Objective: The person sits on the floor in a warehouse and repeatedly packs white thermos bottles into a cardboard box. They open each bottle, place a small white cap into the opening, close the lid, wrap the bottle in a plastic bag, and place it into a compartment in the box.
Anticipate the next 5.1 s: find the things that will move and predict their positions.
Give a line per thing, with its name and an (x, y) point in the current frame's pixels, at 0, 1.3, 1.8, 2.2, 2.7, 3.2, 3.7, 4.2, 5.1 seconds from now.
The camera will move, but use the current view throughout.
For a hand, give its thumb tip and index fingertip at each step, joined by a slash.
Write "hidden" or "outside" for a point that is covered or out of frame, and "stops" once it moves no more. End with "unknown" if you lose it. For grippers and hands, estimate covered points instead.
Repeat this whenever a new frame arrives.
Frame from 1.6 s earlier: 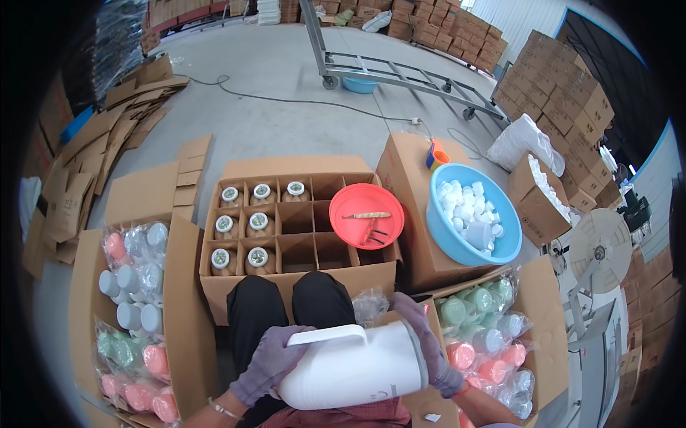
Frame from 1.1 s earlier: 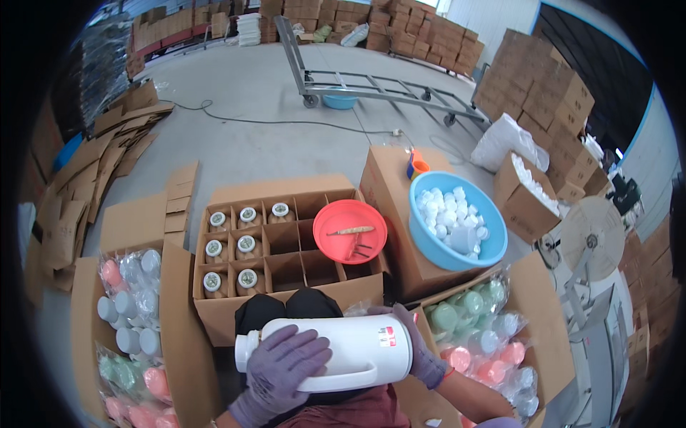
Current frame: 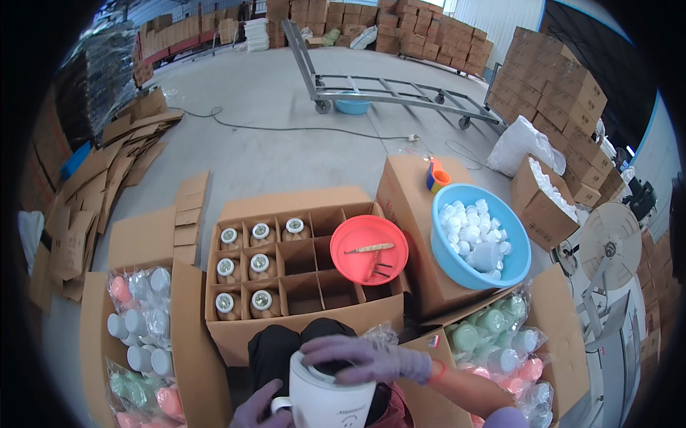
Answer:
white thermos jug: (330, 398) outside (329, 403) (264, 374) (263, 353) (259, 355) (265, 355) (277, 354) (264, 350)
red T-handle pronged wrench: (381, 271) (375, 421) (339, 353) (382, 269) stops
grey cup lid: (485, 256) (485, 256) (485, 256) (485, 256) (485, 256) (485, 256) (485, 256) (485, 256) (366, 337)
small white stopper: hidden hidden hidden hidden hidden hidden (341, 340) (338, 322) hidden
left hand: (289, 413)/(281, 383) (311, 400)/(325, 393) (293, 421)/(296, 402) (232, 414)/(239, 408) (256, 397)/(255, 384) (249, 396)/(255, 386) (248, 387)/(257, 374) (266, 382)/(272, 368) (242, 372)/(250, 360)
right hand: (338, 382)/(309, 354) (371, 420)/(367, 402) (329, 366)/(330, 357) (382, 265)/(385, 257) (470, 247)/(482, 225) (458, 252)/(461, 238) (340, 361)/(343, 318) (338, 318)/(341, 296) (365, 350)/(361, 305)

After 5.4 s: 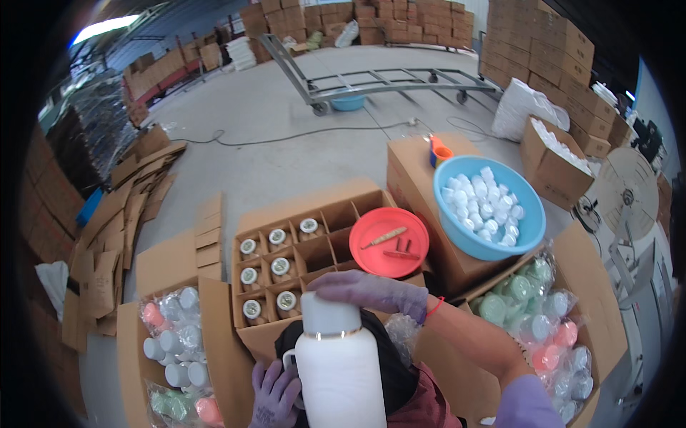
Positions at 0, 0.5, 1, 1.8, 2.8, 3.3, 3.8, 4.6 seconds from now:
white thermos jug: (339, 383) (310, 391) (310, 391) (310, 391) (310, 391) (310, 391) (310, 391) (335, 412)
grey cup lid: (330, 312) (295, 361) (295, 361) (295, 361) (295, 361) (295, 361) (295, 361) (304, 359)
clear plastic bag: (403, 332) (385, 310) (302, 223) (239, 249) (237, 263) (265, 268) (289, 299) (338, 370)
clear plastic bag: hidden hidden (364, 305) hidden (348, 316) (420, 302) stops
left hand: (296, 389)/(295, 376) (228, 319)/(242, 310) (281, 248)/(285, 242) (285, 277)/(294, 269) (252, 272)/(241, 258) (276, 301)/(269, 288) (257, 333)/(260, 316) (296, 417)/(291, 400)
right hand: (328, 292)/(319, 291) (380, 278)/(382, 285) (330, 193)/(330, 188) (328, 257)/(318, 249) (379, 333)/(384, 322) (272, 281)/(278, 248) (346, 292)/(346, 282) outside

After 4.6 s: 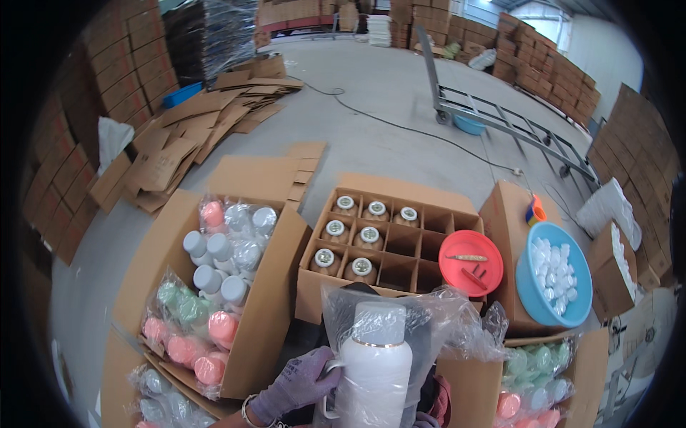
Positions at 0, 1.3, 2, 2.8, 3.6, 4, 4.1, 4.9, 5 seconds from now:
white thermos jug: (372, 383) (196, 282) stops
white thermos jug: (215, 294) (215, 294) (207, 276) (363, 256) (381, 368) (375, 363) (377, 367) (356, 346) (356, 346)
grey cup lid: (379, 323) (181, 269) stops
grey cup lid: (207, 279) (213, 283) (318, 256) (468, 273) stops
clear plastic bag: (381, 348) (188, 277) stops
round grey thermos base: hidden hidden hidden (423, 193) (387, 325) (382, 323) (384, 324) (304, 255) (310, 258)
left hand: (330, 373)/(329, 356) (212, 292)/(198, 281) (231, 263)/(234, 261) (262, 323)/(269, 307) (344, 306)/(362, 307) (307, 313)/(325, 288) (357, 318)/(366, 285) (304, 261)/(294, 245) (317, 271)/(307, 249)
right hand: outside (324, 321)/(325, 310) (317, 287)/(320, 258) (430, 229)/(410, 225) (410, 338)/(405, 319) (433, 322)/(427, 299) (421, 318)/(409, 300) (357, 286)/(352, 265) (358, 278)/(356, 254)

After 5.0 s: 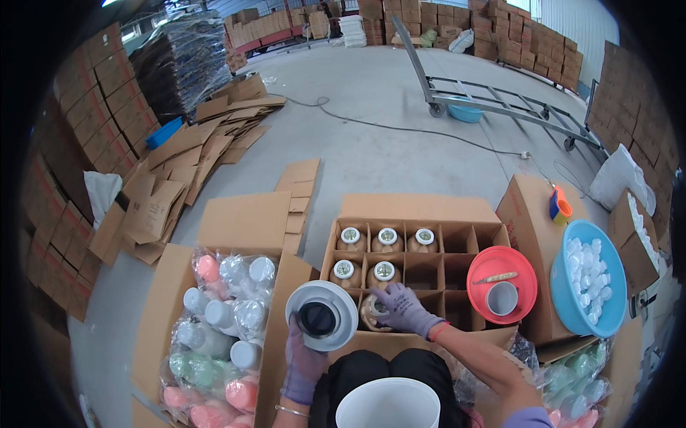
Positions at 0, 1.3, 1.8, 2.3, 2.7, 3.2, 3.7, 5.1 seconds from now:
white thermos jug: (388, 410) hidden hidden (412, 399) (432, 411) (495, 406) hidden (443, 387)
round grey thermos base: (320, 316) hidden hidden (413, 380) (431, 393) (512, 401) hidden (496, 377)
left hand: (332, 331)/(315, 308) (392, 384)/(400, 366) (401, 385)/(408, 375) (398, 394)/(408, 378) (418, 406)/(424, 394) outside (408, 404)/(416, 393) (386, 379)/(404, 366)
right hand: (379, 320)/(373, 295) (456, 358)/(451, 340) (442, 374)/(426, 366) (425, 368)/(413, 357) (438, 385)/(420, 375) (509, 401)/(501, 382) outside (495, 384)/(484, 347)

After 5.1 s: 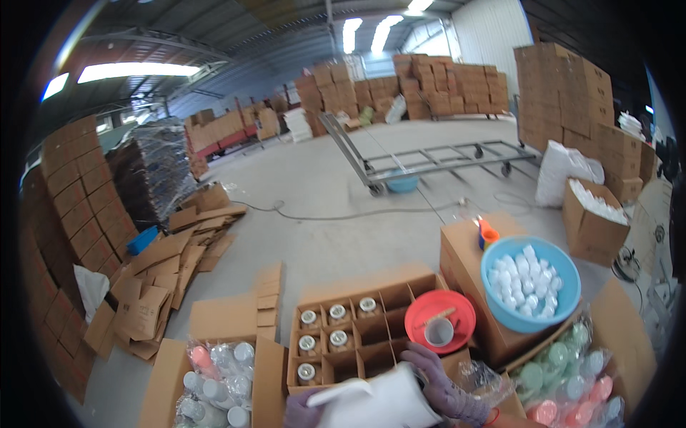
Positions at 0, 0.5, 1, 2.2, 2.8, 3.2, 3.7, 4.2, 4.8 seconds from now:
white thermos jug: (377, 407) (343, 393) (327, 381) (341, 388) (316, 385) (304, 361) (308, 362) (278, 358) (309, 370)
grey cup lid: (438, 332) (438, 332) (438, 332) (438, 332) (430, 330) (414, 340) (393, 355) (362, 375) (369, 379)
small white stopper: hidden hidden (518, 309) (417, 401) (378, 410) hidden hidden hidden hidden
round grey thermos base: (420, 389) (353, 376) (331, 353) (285, 370) (264, 363) (253, 359) (239, 352) (225, 344) (260, 362)
left hand: (324, 404)/(334, 393) (288, 404)/(295, 399) (295, 405)/(293, 395) outside/(367, 418) (348, 425)/(334, 414) (330, 406)/(336, 395) (342, 411)/(341, 401) (338, 409)/(337, 396) (333, 403)/(341, 389)
right hand: (411, 392)/(393, 368) (420, 342)/(419, 325) (512, 310)/(516, 306) (387, 410)/(409, 380) (406, 357)/(420, 333) (417, 338)/(419, 321) (378, 407)/(387, 385) (370, 386)/(365, 369) (375, 390)/(365, 402)

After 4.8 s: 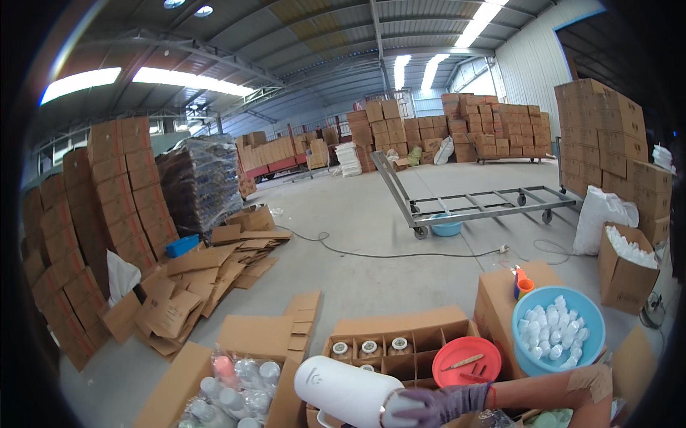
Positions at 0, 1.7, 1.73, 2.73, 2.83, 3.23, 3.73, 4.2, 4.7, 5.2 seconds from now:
white thermos jug: (348, 393) outside outside outside outside outside outside outside outside outside
red T-handle pronged wrench: (476, 373) (400, 427) outside (477, 373) stops
grey cup lid: (402, 410) hidden hidden outside outside outside outside outside outside outside
clear plastic bag: (488, 421) (488, 421) (488, 421) (488, 421) (488, 421) (443, 393) (377, 361) (346, 398) (372, 411) outside
round grey thermos base: (302, 378) outside outside hidden hidden hidden hidden hidden hidden hidden
left hand: (361, 427)/(373, 415) (338, 418)/(350, 420) (341, 419)/(353, 420) outside outside (339, 392)/(347, 388) (361, 350)/(364, 348) (323, 409)/(335, 409) outside outside
right hand: (405, 421)/outside outside outside (472, 392)/(478, 382) (465, 420)/(469, 412) (443, 376)/(444, 383) (429, 338)/(442, 315) (414, 406)/(423, 388) outside/(426, 423) outside

